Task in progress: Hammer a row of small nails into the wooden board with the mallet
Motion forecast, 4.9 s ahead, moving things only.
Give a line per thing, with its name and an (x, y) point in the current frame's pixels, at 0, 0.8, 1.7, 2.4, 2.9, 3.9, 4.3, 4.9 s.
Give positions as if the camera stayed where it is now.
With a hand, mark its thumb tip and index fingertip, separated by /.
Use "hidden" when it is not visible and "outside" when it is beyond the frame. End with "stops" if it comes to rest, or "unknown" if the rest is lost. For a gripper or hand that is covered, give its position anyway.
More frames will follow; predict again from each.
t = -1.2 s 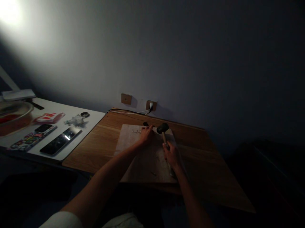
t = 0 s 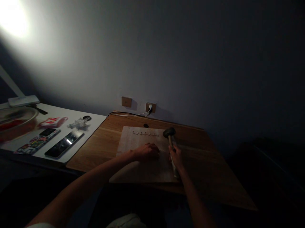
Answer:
rubber mallet with wooden handle: (172, 148) (175, 146) (174, 146) (174, 146) (170, 140) (177, 149) (178, 148) (179, 148)
small metal nail: hidden hidden hidden hidden hidden hidden (166, 147) (165, 134)
left hand: (157, 159)/(157, 160) (157, 134)/(157, 136) (156, 133)/(158, 134) (158, 134)/(160, 134) (156, 134)/(158, 129) (156, 173)/(158, 173) (161, 152)/(164, 152) (163, 135)/(165, 134)
right hand: (169, 145)/(167, 148) (171, 143)/(171, 149) (170, 144)/(170, 148) (170, 144)/(169, 148) (167, 142)/(166, 141) (174, 147)/(174, 151) stops

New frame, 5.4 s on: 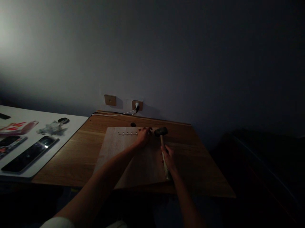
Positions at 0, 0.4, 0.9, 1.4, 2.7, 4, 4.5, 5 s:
rubber mallet with wooden handle: (163, 147) (160, 142) (162, 150) (146, 158) (142, 165) stops
light wooden board: (133, 155) (133, 155) (133, 155) (133, 155) (175, 158) (165, 157) (137, 162) (136, 163)
left hand: (150, 133)/(152, 130) (149, 134)/(150, 128) (149, 136)/(150, 128) (115, 156)/(119, 154) (153, 181)/(156, 169) (140, 174)/(143, 165) (103, 173)/(108, 169) (118, 139)/(123, 137)
right hand: (161, 145)/(161, 148) (157, 143)/(157, 142) (161, 146)/(159, 150) (142, 155)/(143, 155) unknown

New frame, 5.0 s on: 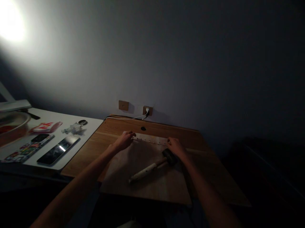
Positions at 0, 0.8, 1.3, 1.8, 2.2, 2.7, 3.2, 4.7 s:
left hand: (132, 140)/(136, 138) (135, 133)/(135, 135) (136, 139)/(137, 140) (136, 132)/(137, 134) (139, 140)/(141, 140) (141, 136)/(140, 138) (144, 141)/(143, 140) unknown
right hand: (167, 143)/(166, 143) (162, 133)/(163, 138) (159, 134)/(160, 137) (153, 140)/(157, 141) (154, 134)/(156, 136) (149, 141)/(151, 140) (155, 129)/(157, 135) (152, 137)/(150, 133)

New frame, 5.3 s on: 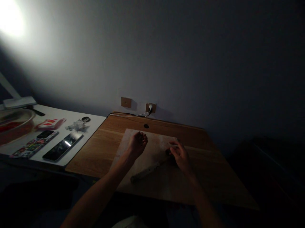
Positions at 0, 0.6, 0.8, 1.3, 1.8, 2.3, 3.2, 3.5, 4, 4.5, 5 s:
rubber mallet with wooden handle: (157, 165) (157, 165) (157, 165) (157, 165) (157, 165) (157, 165) (157, 165) (162, 171) (174, 168) (172, 167) (172, 166)
light wooden board: (150, 162) (150, 162) (150, 162) (149, 162) (133, 152) (117, 148) (149, 165) stops
bunch of small metal nails: (142, 140) (150, 162) (152, 170) stops
left hand: (143, 133)/(141, 135) (154, 154)/(156, 155) (140, 157)/(143, 152) (114, 174)/(117, 166) (100, 163)/(102, 156) (84, 157)/(84, 151) (131, 190)/(131, 178) (148, 195)/(146, 190) (147, 161)/(149, 157) (156, 173)/(157, 172) (158, 171)/(159, 171)
right hand: (170, 146)/(169, 143) (183, 163)/(181, 160) (183, 172)/(181, 167) (180, 179)/(179, 171) (157, 174)/(156, 167) (141, 171)/(139, 163) (183, 180)/(181, 176) (168, 182)/(161, 181) (169, 173)/(170, 174) (168, 172)/(169, 167) (169, 172)/(171, 165)

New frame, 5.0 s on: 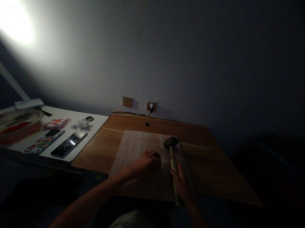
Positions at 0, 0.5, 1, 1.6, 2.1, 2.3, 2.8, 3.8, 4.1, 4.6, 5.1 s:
rubber mallet with wooden handle: (173, 163) (173, 163) (173, 163) (174, 160) (153, 150) (145, 146) (151, 147) (163, 152) stops
small metal nail: hidden hidden hidden hidden hidden hidden hidden hidden (146, 155) (140, 143) (138, 136)
left hand: (159, 167)/(160, 167) (133, 135)/(135, 135) (133, 138)/(135, 138) (133, 139)/(136, 135) (133, 139)/(135, 133) (133, 139)/(134, 132) (133, 139)/(135, 132) (146, 156)/(151, 156) (144, 155)/(146, 158) (137, 146)/(139, 146) (137, 137)/(139, 136)

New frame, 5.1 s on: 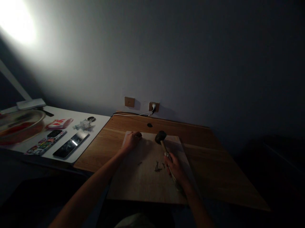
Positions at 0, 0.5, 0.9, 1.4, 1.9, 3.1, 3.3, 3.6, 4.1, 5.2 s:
rubber mallet with wooden handle: (166, 154) (166, 154) (152, 149) (156, 151) (165, 154) (165, 153) (165, 153) (161, 150) (155, 151) (168, 153)
small metal nail: (140, 163) (140, 163) (140, 163) (141, 165) (143, 167) (145, 138) (146, 138) (145, 137) (144, 138) hidden
left hand: (139, 138)/(141, 137) (139, 139)/(142, 139) (139, 140)/(142, 133) (139, 142)/(141, 135) (142, 169)/(142, 171) (142, 140)/(146, 139) (143, 139)/(146, 139) (143, 140)/(146, 135) (143, 139)/(144, 132) (147, 140)/(149, 141)
right hand: (163, 155)/(164, 157) (162, 156)/(164, 158) (149, 151)/(152, 153) (154, 152)/(156, 154) (162, 154)/(163, 156) (162, 154)/(163, 156) (162, 154)/(163, 156) (159, 151)/(160, 154) (152, 152)/(155, 156) (165, 154)/(166, 156)

